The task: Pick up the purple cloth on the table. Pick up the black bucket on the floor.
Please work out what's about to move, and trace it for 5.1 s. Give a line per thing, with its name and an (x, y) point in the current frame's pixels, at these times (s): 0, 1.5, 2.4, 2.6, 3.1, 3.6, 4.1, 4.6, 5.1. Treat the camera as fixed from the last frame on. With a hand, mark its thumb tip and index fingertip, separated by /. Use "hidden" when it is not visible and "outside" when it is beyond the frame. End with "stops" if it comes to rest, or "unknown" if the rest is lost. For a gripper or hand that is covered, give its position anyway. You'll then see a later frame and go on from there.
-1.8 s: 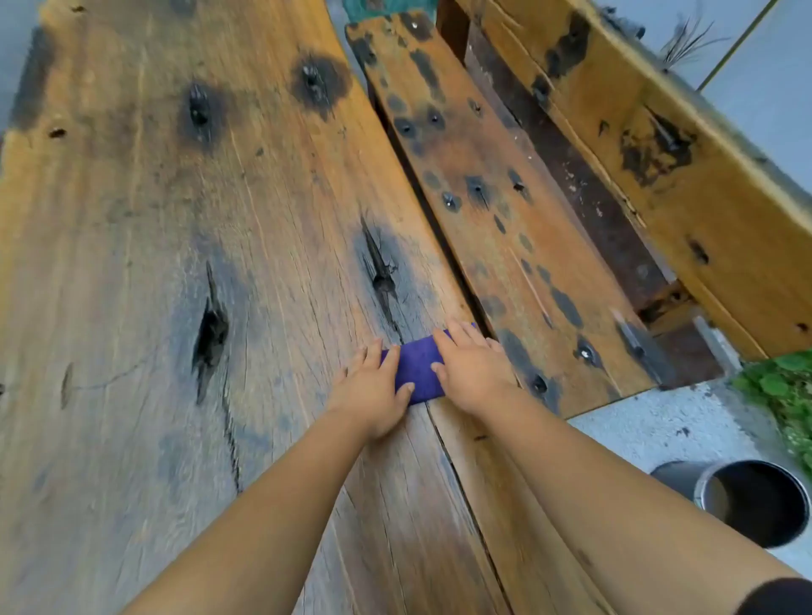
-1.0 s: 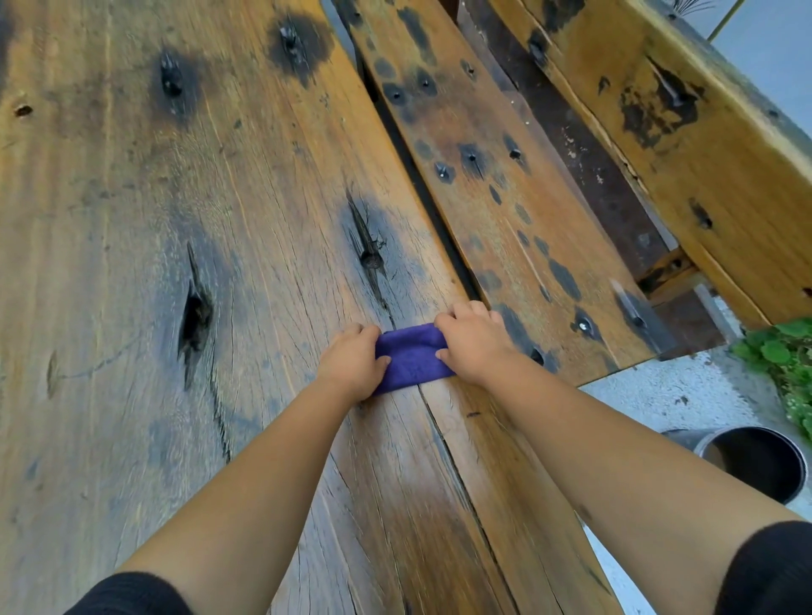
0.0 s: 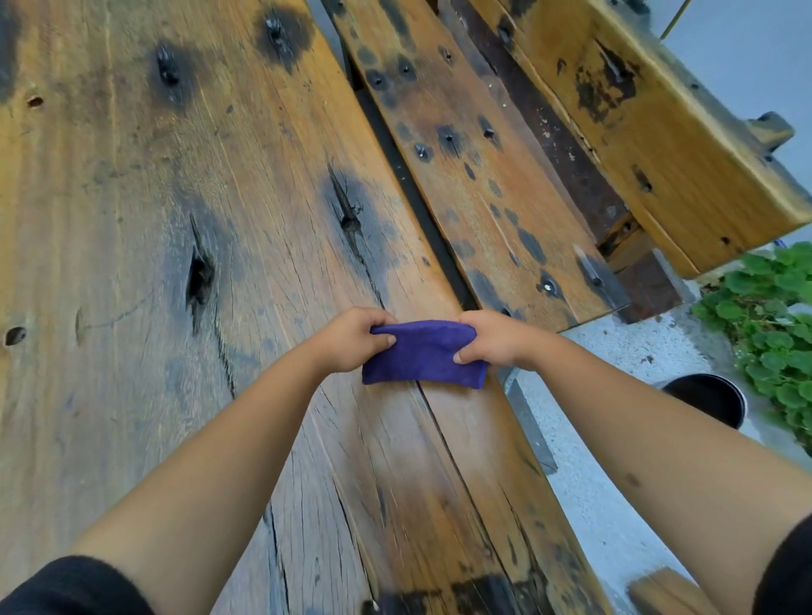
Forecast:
purple cloth: (424, 353) outside outside outside outside outside (791, 429) (720, 439) (752, 442)
left hand: (390, 335)/(398, 338) (525, 589)/(540, 589) outside outside outside outside (756, 397)/(780, 395) (695, 414)/(708, 415) (694, 427)/(709, 416)
right hand: (456, 359)/(453, 346) outside outside outside outside outside outside (749, 446)/(759, 441) (781, 447)/(796, 443)

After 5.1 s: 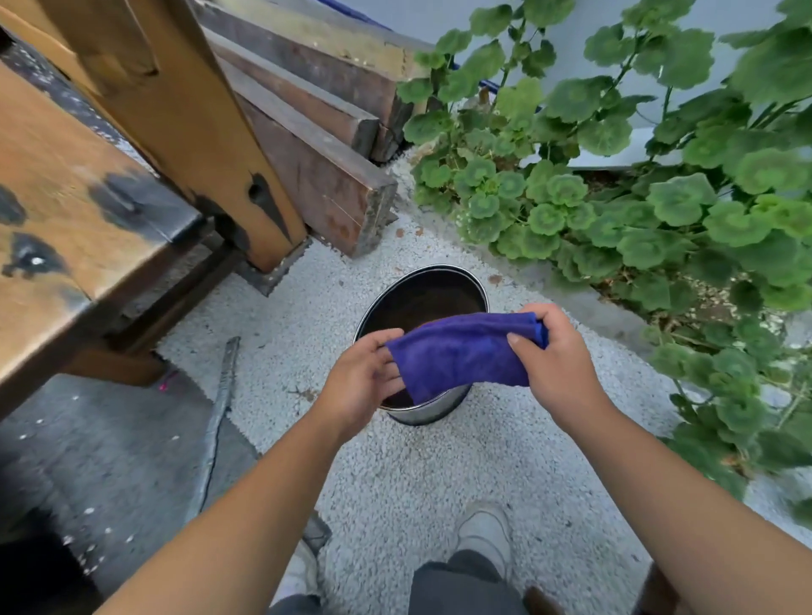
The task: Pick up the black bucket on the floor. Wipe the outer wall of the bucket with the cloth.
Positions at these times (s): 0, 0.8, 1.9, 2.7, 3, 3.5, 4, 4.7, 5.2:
purple cloth: (464, 351) (462, 256) (399, 288) (393, 306) (388, 301) (389, 268) (394, 260) (375, 254) (356, 285)
black bucket with silver rim: (421, 342) (386, 316) (399, 319) (405, 327) (401, 321) (402, 319) stops
left hand: (389, 373)/(406, 341) (363, 326)/(350, 337) (348, 328)/(354, 325) (340, 298)/(347, 299) (345, 291)/(353, 283) (349, 279)/(358, 270) (351, 267)/(360, 261) (335, 244)/(361, 262) (312, 243)/(354, 263)
right hand: (510, 333)/(509, 316) (478, 245)/(481, 221) (424, 274)/(424, 261) (383, 333)/(378, 301) (374, 317)/(372, 292) (377, 269)/(385, 255) (386, 257)/(389, 242) (364, 248)/(372, 248) (343, 305)/(341, 280)

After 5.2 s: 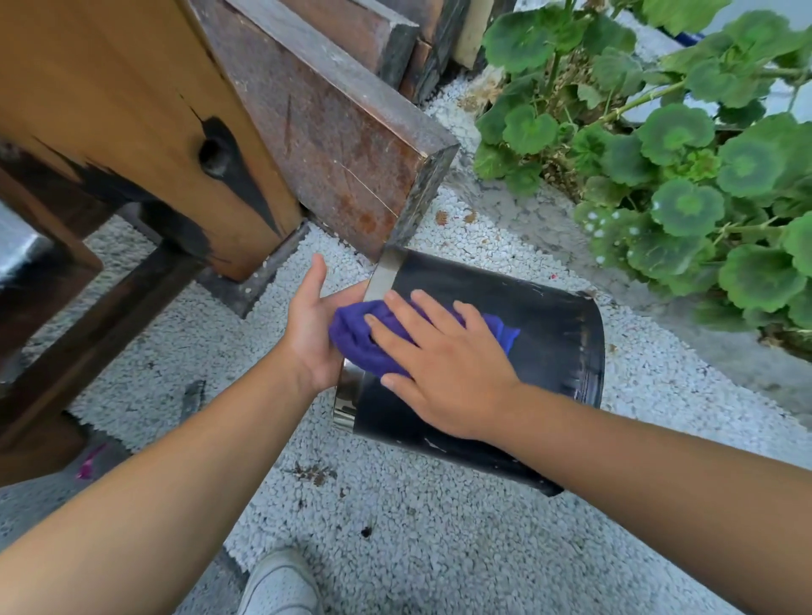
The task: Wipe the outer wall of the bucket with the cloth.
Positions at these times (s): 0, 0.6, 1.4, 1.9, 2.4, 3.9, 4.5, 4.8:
purple cloth: (406, 336) (501, 277) (453, 303) (449, 260) (411, 281) (450, 235) (462, 243) (506, 231)
black bucket with silver rim: (472, 368) (467, 365) (468, 367) (473, 354) (475, 359) (496, 312) (465, 311) (461, 311)
left hand: (324, 256)/(397, 291) (385, 292)/(400, 282) (366, 373)/(380, 380) (367, 303)/(381, 329) (376, 289)/(388, 294) (374, 266)/(387, 287) (334, 272)/(344, 283) (339, 276)/(364, 282)
right hand: (387, 377)/(378, 323) (502, 273)/(492, 254) (454, 317)/(443, 280) (453, 255)/(441, 237) (408, 306)/(399, 262) (439, 234)/(440, 214) (471, 265)/(471, 220) (509, 236)/(517, 197)

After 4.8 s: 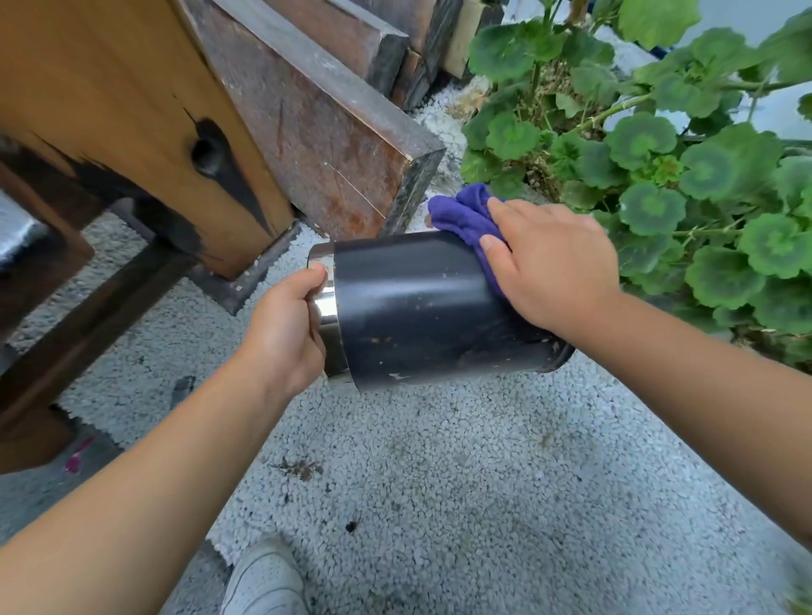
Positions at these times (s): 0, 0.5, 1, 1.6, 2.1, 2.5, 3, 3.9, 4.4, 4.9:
purple cloth: (485, 231) (395, 297) (488, 254) (390, 255) (436, 221) (354, 243) (407, 232) (331, 299) (418, 223) (443, 238)
black bucket with silver rim: (441, 307) (437, 333) (416, 329) (420, 304) (400, 301) (412, 279) (404, 306) (404, 300) (403, 316) (406, 328)
left hand: (324, 272)/(348, 277) (352, 326)/(359, 306) (324, 319)/(337, 304) (324, 269)/(352, 274) (272, 270)/(341, 276) (269, 250)/(352, 255) (263, 286)/(348, 276) (273, 275)/(333, 269) (317, 317)/(365, 308) (310, 309)/(394, 308)
right hand: (487, 235)/(495, 199) (406, 341)/(398, 288) (493, 248)/(489, 256) (386, 303)/(379, 250) (445, 238)/(447, 200) (363, 282)/(361, 238) (415, 260)/(411, 222) (334, 331)/(320, 283) (420, 238)/(415, 204) (449, 255)/(441, 222)

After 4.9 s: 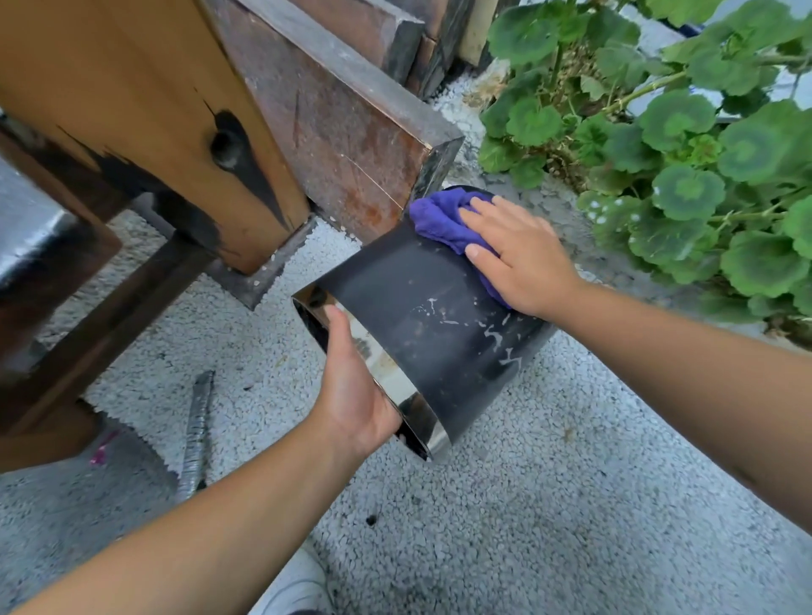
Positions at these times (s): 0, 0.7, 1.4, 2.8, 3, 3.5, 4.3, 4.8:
purple cloth: (464, 228) (362, 321) (437, 265) (497, 235) (476, 244) (456, 238) (464, 229) (372, 293)
black bucket with silver rim: (429, 320) (442, 309) (436, 316) (444, 330) (424, 331) (425, 330) (431, 290) (463, 279)
left hand: (332, 301)/(416, 299) (307, 312)/(404, 299) (315, 298)/(415, 291) (383, 311)/(404, 306) (329, 296)/(295, 295) (413, 404)/(413, 342) (393, 318)/(388, 267) (391, 322)/(367, 246)
right hand: (471, 245)/(462, 212) (368, 363)/(360, 314) (446, 293)/(442, 257) (507, 242)/(497, 217) (479, 258)/(475, 228) (462, 248)/(458, 222) (480, 250)/(478, 213) (368, 340)/(353, 291)

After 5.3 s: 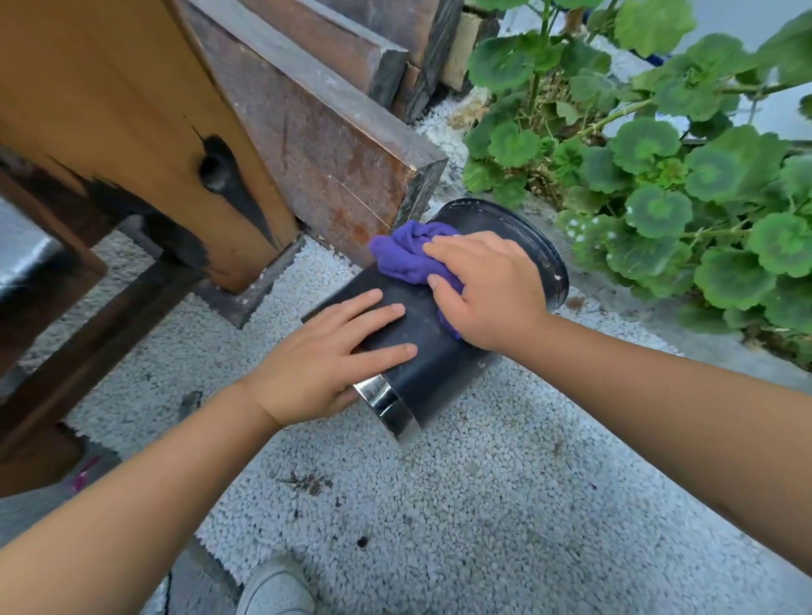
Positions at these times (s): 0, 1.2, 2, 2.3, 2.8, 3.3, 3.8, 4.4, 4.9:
purple cloth: (426, 260) (416, 264) (372, 349) (407, 256) (364, 367) (417, 286) (395, 317) (360, 398) (414, 272)
black bucket with silver rim: (438, 314) (399, 384) (433, 370) (425, 384) (439, 381) (427, 392) (425, 390) (422, 367) (406, 377)
left hand: (371, 372)/(410, 340) (327, 497)/(324, 355) (394, 479)/(365, 360) (406, 497)/(356, 365) (414, 499)/(373, 375) (419, 492)/(352, 369) (384, 495)/(350, 364) (312, 394)/(328, 364) (303, 374)/(324, 353)
right hand: (434, 278)/(431, 251) (425, 289)/(416, 244) (375, 417)/(366, 396) (419, 272)/(407, 246) (386, 409)/(357, 394) (442, 314)/(422, 284) (417, 341)/(390, 276) (407, 424)/(370, 414) (439, 283)/(403, 240)

